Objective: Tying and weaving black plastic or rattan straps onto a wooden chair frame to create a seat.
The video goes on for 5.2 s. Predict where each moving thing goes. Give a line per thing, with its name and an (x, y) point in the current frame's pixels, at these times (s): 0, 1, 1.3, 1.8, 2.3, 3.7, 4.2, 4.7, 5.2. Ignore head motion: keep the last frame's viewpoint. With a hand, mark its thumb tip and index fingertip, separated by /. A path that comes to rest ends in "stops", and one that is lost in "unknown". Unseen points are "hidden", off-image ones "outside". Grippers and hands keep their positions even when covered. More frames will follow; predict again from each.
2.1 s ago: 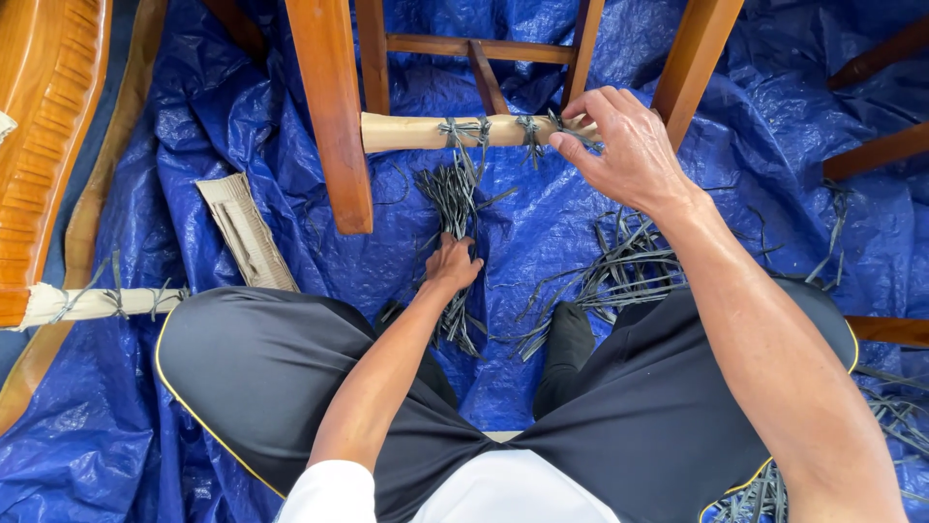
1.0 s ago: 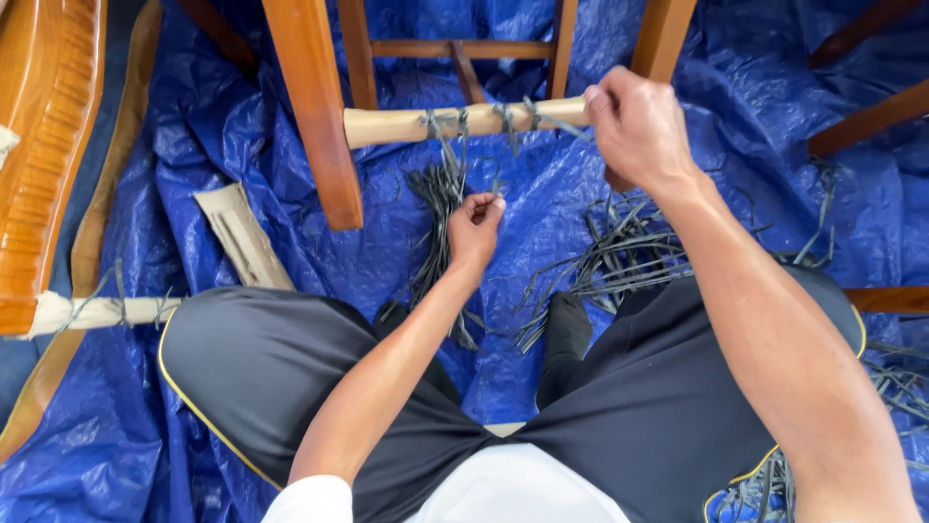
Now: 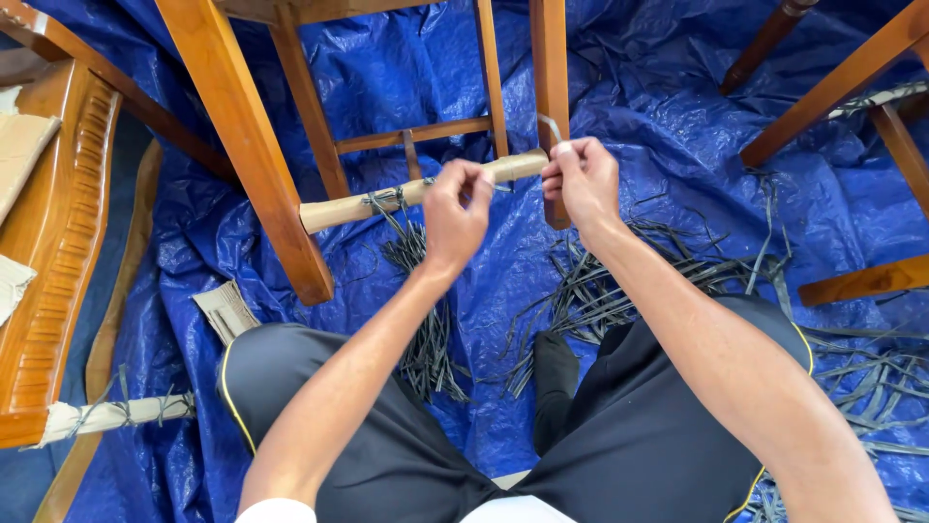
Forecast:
dark plastic tie strip: (553, 135) (486, 174) (512, 122) (474, 148) (459, 143) (381, 205) (428, 216) (553, 216) (505, 219)
left hand: (489, 172)/(486, 176) (480, 183)/(493, 149) (473, 147)/(465, 125) (445, 140)/(474, 137) (426, 145)/(441, 139) (409, 193)/(416, 187) (436, 206)/(440, 200) (326, 332)/(309, 307) (165, 508)/outside
right hand: (551, 149)/(545, 159) (496, 174)/(495, 194) (530, 125)/(520, 153) (485, 142)/(484, 174) (485, 129)/(477, 155) (503, 202)/(517, 197) (433, 227)/(460, 224) (547, 210)/(544, 226) (510, 206)/(502, 218)

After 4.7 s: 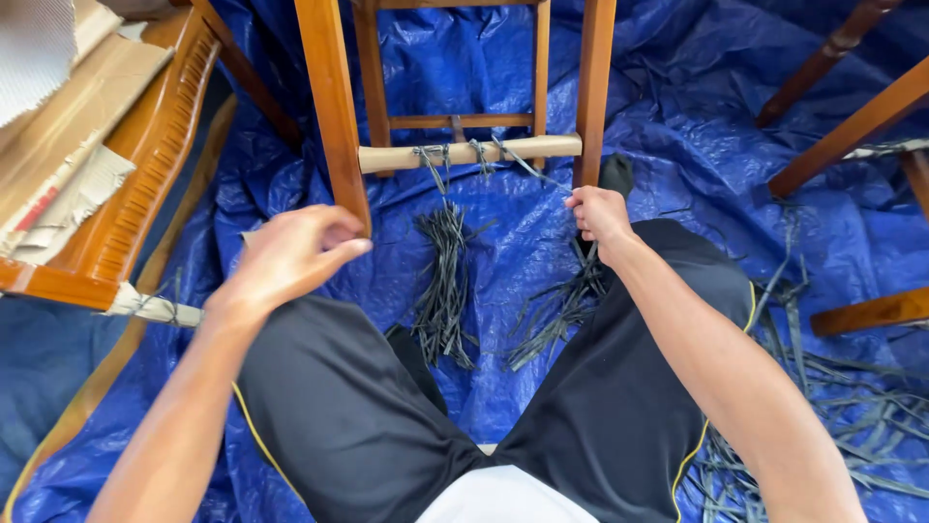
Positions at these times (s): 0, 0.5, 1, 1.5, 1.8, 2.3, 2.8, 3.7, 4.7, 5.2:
dark plastic tie strip: (576, 203) (533, 209) (521, 201) (660, 219) (623, 163) (536, 208) (506, 183) (527, 147) (532, 136) (528, 147)
left hand: (368, 251)/(356, 233) (212, 374)/(173, 383) (357, 234)/(346, 237) (442, 266)/(430, 267) (470, 207)/(461, 209) (516, 163)/(521, 140) (517, 140)/(508, 139) (530, 134)/(528, 137) (527, 123)/(522, 121) (530, 126)/(521, 125)
right hand: (572, 198)/(567, 211) (539, 198)/(530, 208) (523, 203)/(521, 210) (648, 235)/(671, 242) (626, 187)/(641, 187) (530, 210)/(540, 228) (507, 186)/(503, 191) (520, 190)/(527, 202) (551, 97)/(557, 115) (518, 183)/(514, 180)

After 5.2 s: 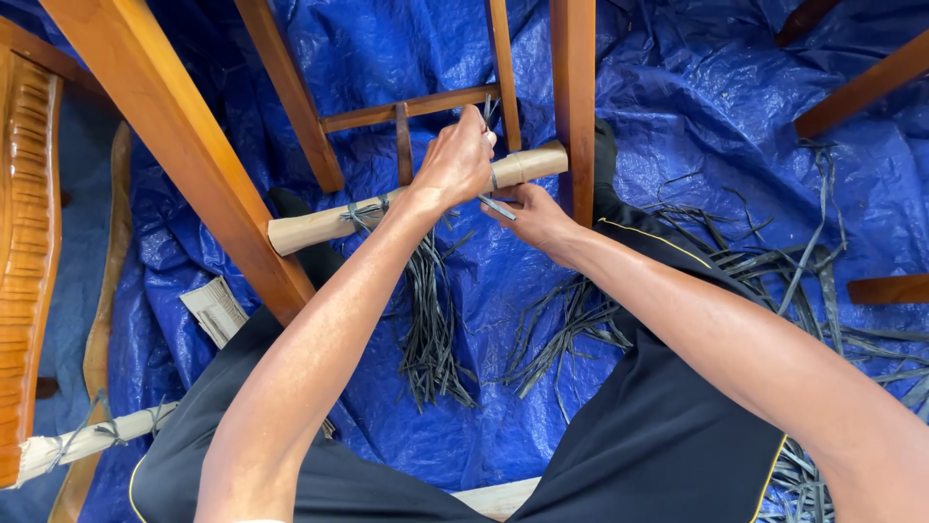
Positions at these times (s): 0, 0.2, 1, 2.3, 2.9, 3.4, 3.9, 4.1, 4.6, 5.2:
left hand: (488, 135)/(476, 131) (482, 134)/(473, 133) (490, 158)/(481, 153) (490, 169)/(477, 164) (492, 162)/(488, 154) (479, 143)/(471, 139) (498, 150)/(496, 145) (504, 168)/(508, 158) (491, 140)/(490, 138) (499, 151)/(489, 143)
right hand: (485, 209)/(480, 200) (487, 199)/(481, 214) (496, 148)/(501, 155) (498, 151)/(490, 167) (499, 172)/(495, 162) (508, 222)/(507, 230) (516, 179)/(515, 186) (504, 136)/(506, 140) (497, 159)/(499, 156) (494, 157)/(491, 154)

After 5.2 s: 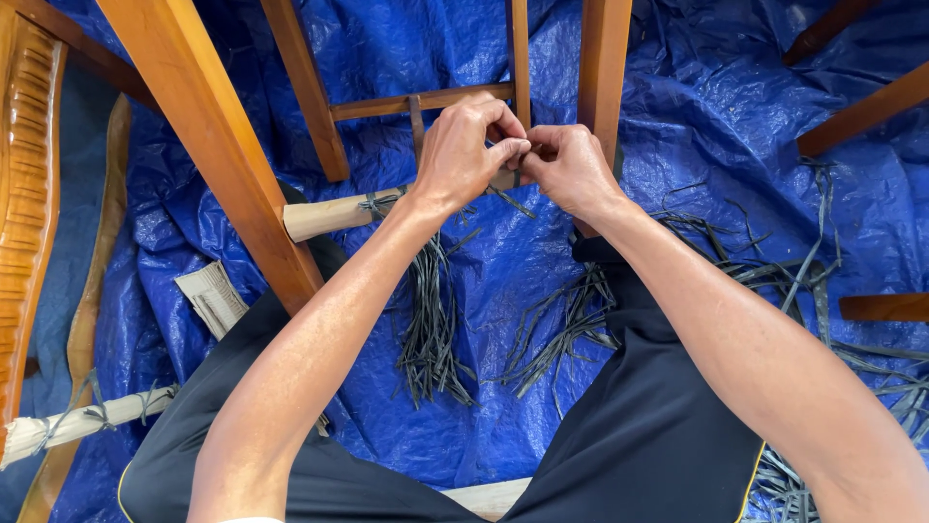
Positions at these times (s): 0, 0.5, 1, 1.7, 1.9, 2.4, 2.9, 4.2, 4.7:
left hand: (525, 146)/(515, 138) (505, 155)/(522, 129) (514, 163)/(523, 144) (509, 152)/(521, 147) (509, 155)/(512, 159) (503, 140)/(498, 143) (519, 136)/(515, 135) (503, 189)/(515, 180) (508, 176)/(500, 169)
right hand: (518, 152)/(514, 149) (516, 149)/(517, 155) (525, 154)/(525, 154) (526, 160)/(533, 145) (520, 157)/(530, 144) (525, 184)/(536, 183) (518, 159)/(524, 149) (516, 144)/(524, 144) (511, 147)/(513, 152)

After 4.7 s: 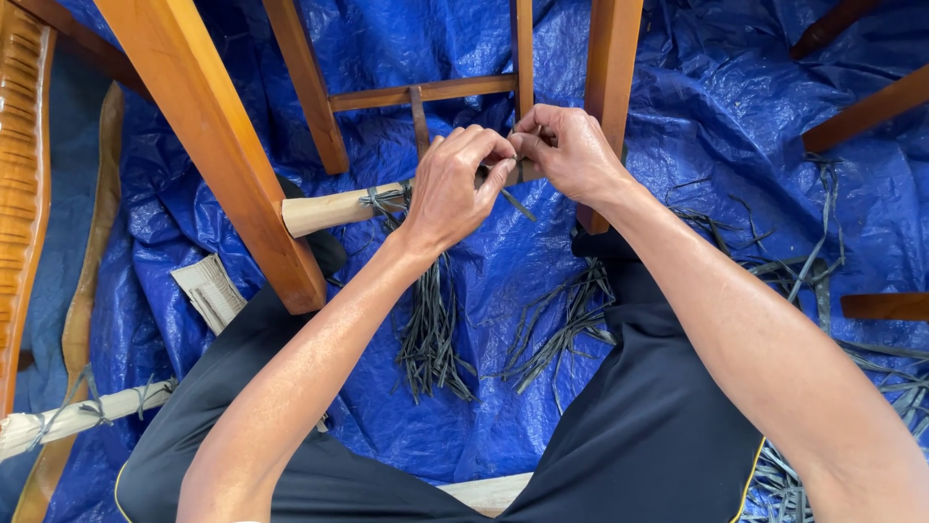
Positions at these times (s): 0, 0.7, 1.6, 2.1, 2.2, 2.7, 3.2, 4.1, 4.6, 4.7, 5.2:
left hand: (512, 166)/(505, 159) (514, 139)/(503, 127) (512, 160)/(508, 151) (515, 159)/(512, 150) (517, 158)/(513, 149) (511, 157)/(508, 152) (511, 155)/(506, 153) (516, 157)/(511, 156) (514, 157)/(508, 155) (514, 157)/(508, 155) (525, 151)/(522, 149)
right hand: (515, 137)/(517, 142) (514, 147)/(520, 148) (522, 145)/(523, 147) (521, 152)/(525, 152) (523, 152)/(526, 153) (528, 153)/(529, 150) (524, 155)/(529, 144) (527, 156)/(535, 150) (536, 166)/(543, 160) (538, 166)/(545, 161) (533, 146)/(540, 147)

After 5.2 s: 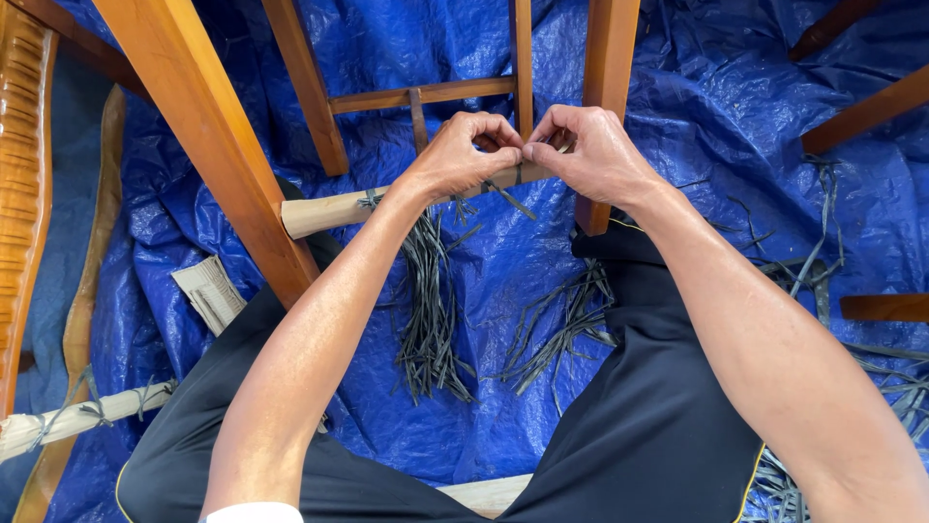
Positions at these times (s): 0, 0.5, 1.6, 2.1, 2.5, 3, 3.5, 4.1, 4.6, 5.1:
dark plastic tie strip: (521, 160) (521, 162) (505, 183) stops
dark plastic tie strip: hidden hidden hidden hidden hidden (439, 324) (445, 279) (461, 255) (386, 253) (388, 163)
left hand: (521, 155)/(518, 153) (520, 159)/(516, 159) (420, 314)/(418, 310) (446, 326)/(439, 312) (431, 322)/(422, 318) (445, 330)/(441, 318) (448, 297)/(446, 291) (355, 267)/(351, 258) (344, 227)/(336, 206) (380, 182)/(364, 180)
right hand: (528, 150)/(535, 151) (531, 143)/(536, 144) (465, 363)/(471, 342) (436, 339)/(446, 321) (438, 338)/(448, 319) (440, 336)/(449, 318) (441, 279)/(456, 281) (451, 265)/(444, 272) (380, 226)/(376, 218) (384, 212)/(383, 212)

